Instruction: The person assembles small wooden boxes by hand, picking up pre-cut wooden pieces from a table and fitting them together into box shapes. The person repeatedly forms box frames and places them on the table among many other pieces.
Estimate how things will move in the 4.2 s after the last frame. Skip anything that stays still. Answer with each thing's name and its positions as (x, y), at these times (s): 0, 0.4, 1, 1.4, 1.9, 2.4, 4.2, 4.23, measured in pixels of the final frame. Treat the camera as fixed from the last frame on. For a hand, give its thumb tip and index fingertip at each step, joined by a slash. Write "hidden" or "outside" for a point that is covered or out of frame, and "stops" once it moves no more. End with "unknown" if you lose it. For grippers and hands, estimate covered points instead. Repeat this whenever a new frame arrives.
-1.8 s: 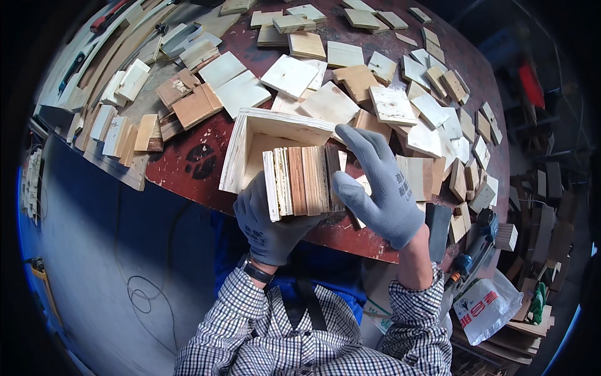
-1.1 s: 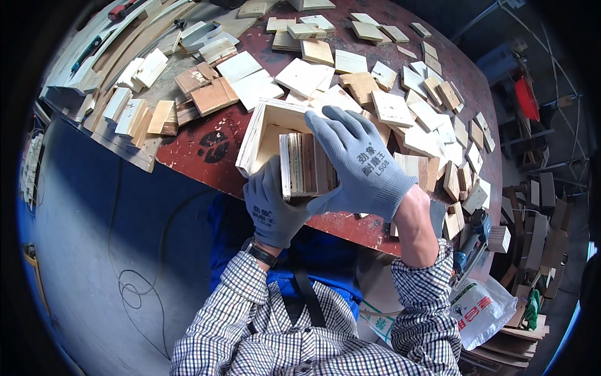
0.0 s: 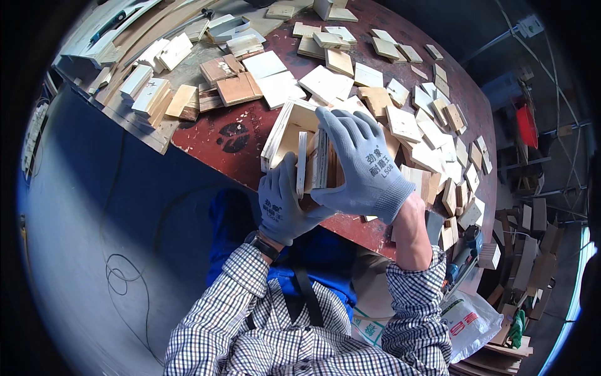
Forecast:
pale wood square with dark stripe: (320, 158) (367, 167) (434, 185) (453, 184) (407, 165) (391, 157) stops
white wood square with brown oval patch: (301, 164) (300, 166) (291, 164) stops
left hand: (337, 207)/(292, 155) (340, 208)/(296, 155) (331, 207)/(288, 157) (326, 205)/(284, 156) stops
right hand: (319, 188)/(326, 109) (372, 217)/(421, 105) (412, 215)/(474, 151) (436, 196)/(478, 160) (393, 187)/(433, 148) (394, 182)/(415, 154) (429, 200)/(429, 195) (427, 200)/(428, 194)

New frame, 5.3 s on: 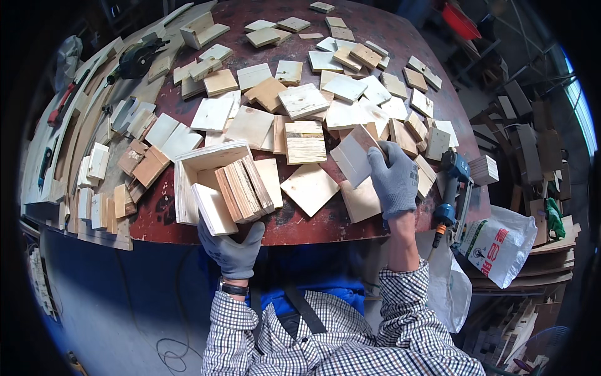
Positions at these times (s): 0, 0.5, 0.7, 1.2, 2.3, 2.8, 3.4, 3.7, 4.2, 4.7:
pale wood square with dark stripe: (305, 142) (286, 138) (285, 135) (282, 128) (312, 153) stops
tan wood square: (280, 134) (280, 134) (280, 134) hidden (274, 179) (289, 133) (280, 126) stops
right hand: (373, 148)/(375, 149) (289, 161)/(285, 131) (307, 149)/(310, 126) (298, 139)/(298, 124) (273, 163)/(293, 177) (297, 120)/(305, 134) (314, 147)/(308, 145) (279, 163)/(285, 150) (365, 170)/(372, 166) (369, 166)/(385, 145)

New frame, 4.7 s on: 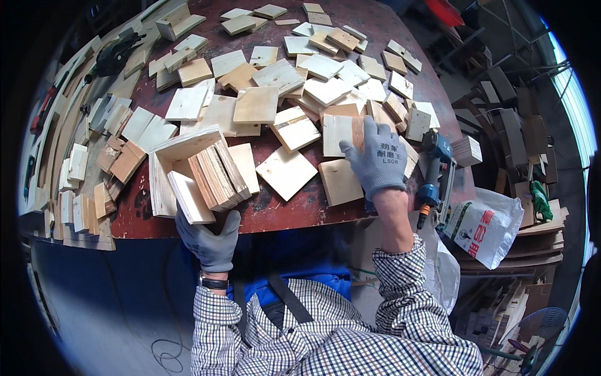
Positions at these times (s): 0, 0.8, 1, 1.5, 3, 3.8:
white wood square with brown edge band: (343, 136) (328, 134) (337, 115) (333, 109) stops
cream wood square with small knots: (286, 172) (286, 172) (286, 172) (278, 172) hidden (297, 134)
pale beige wood square: (222, 114) (222, 114) (222, 114) (222, 114) (226, 110) (248, 155)
right hand: (347, 148)/(363, 127) (343, 126)/(348, 123) (348, 105)/(351, 104) (280, 201)/(296, 160) (247, 122)/(244, 111) (268, 160)/(272, 157)

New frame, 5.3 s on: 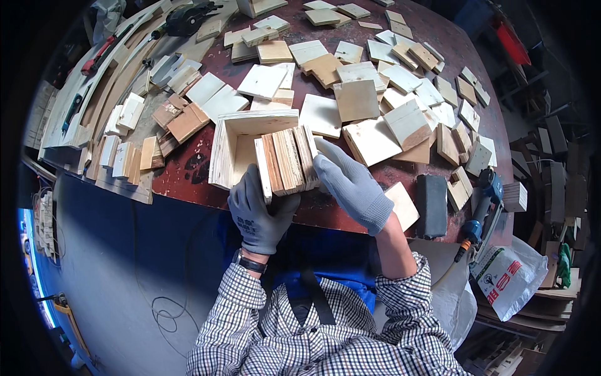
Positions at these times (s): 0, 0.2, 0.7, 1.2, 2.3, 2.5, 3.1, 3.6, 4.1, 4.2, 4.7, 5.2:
stack of plywood squares: (286, 162) (289, 162) (296, 155) (294, 157) (293, 159) (291, 160) (289, 159) (282, 152) (264, 159) (265, 158) (251, 155) (252, 151)
pale beige wood square: (311, 153) (312, 153) (320, 148) (337, 148) (314, 151) (311, 152) hidden hidden hidden hidden hidden hidden
white wood square with brown oval patch: (263, 170) (267, 170) (273, 166) (272, 166) (269, 168) (266, 168) (268, 167) (254, 150) (258, 147) (259, 146) (249, 139) (243, 137)
left hand: (298, 195)/(252, 166) (299, 194)/(256, 165) (301, 191)/(257, 163) (299, 193)/(255, 165) (299, 193)/(257, 164) (298, 193)/(256, 164) (301, 195)/(260, 162) (271, 185)/(241, 143) (247, 183)/(247, 133) (250, 182)/(247, 131) (250, 183)/(216, 135) (241, 171)/(219, 127)
right hand: (319, 160)/(318, 147) (316, 163)/(319, 148) (328, 155)/(325, 140) (347, 149)/(356, 127) (316, 141)/(314, 128) (314, 146)/(314, 132) (311, 154)/(316, 140) (304, 156)/(283, 150) (290, 150)/(300, 141) (299, 148)/(304, 139) (245, 168)/(287, 128) (268, 179)/(282, 129)

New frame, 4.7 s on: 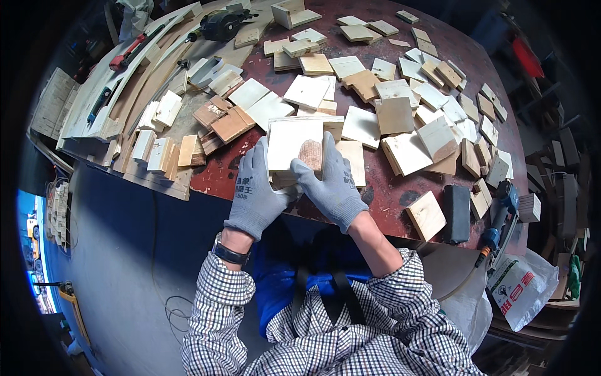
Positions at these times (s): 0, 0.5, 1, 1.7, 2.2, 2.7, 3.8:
stack of plywood squares: (296, 160) (297, 156) (289, 153) (295, 151) stops
white wood square with brown oval patch: (295, 145) (291, 142) (249, 127) (255, 130) stops
left hand: (293, 186)/(262, 139) (287, 174)/(268, 131) (261, 147)/(253, 159) (273, 138)/(257, 143) (276, 138)/(259, 148) stops
right hand: (293, 172)/(330, 137) (308, 184)/(325, 138) (306, 185)/(325, 140) (304, 181)/(326, 138) (299, 180)/(328, 136) (294, 177)/(328, 133) (298, 170)/(327, 125)

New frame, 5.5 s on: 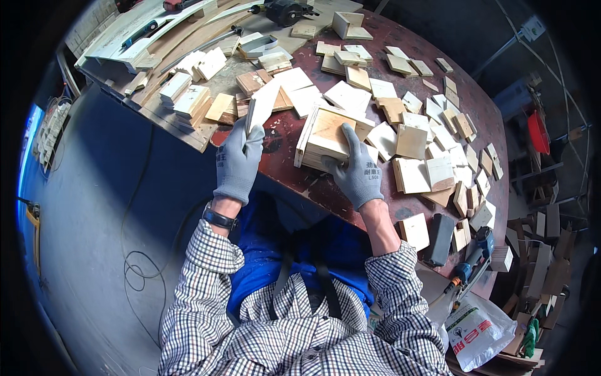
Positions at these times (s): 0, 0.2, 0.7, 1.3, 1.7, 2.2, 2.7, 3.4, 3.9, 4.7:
stack of plywood squares: (331, 136) (337, 138) (334, 139) (325, 135) (321, 133) (322, 134) (326, 135) (342, 141) (334, 143) (325, 144)
white wood square with brown oval patch: (262, 107) (285, 168) (431, 176) (438, 159) stops
left hand: (256, 132)/(255, 125) (261, 193)/(265, 165) (316, 178)/(335, 137) (301, 153)/(320, 117) (300, 150)/(316, 114) (294, 150)/(315, 113) (300, 156)/(318, 115) (313, 149)/(327, 124) (308, 151)/(323, 125) (293, 160)/(313, 124)
right hand: (325, 161)/(346, 125) (332, 169)/(369, 128) (432, 181)/(431, 174) (327, 167)/(345, 155) (323, 166)/(339, 153) (322, 169)/(342, 149) (324, 175)/(343, 149) (338, 176)/(351, 152) (333, 176)/(353, 146) (325, 177)/(345, 147)

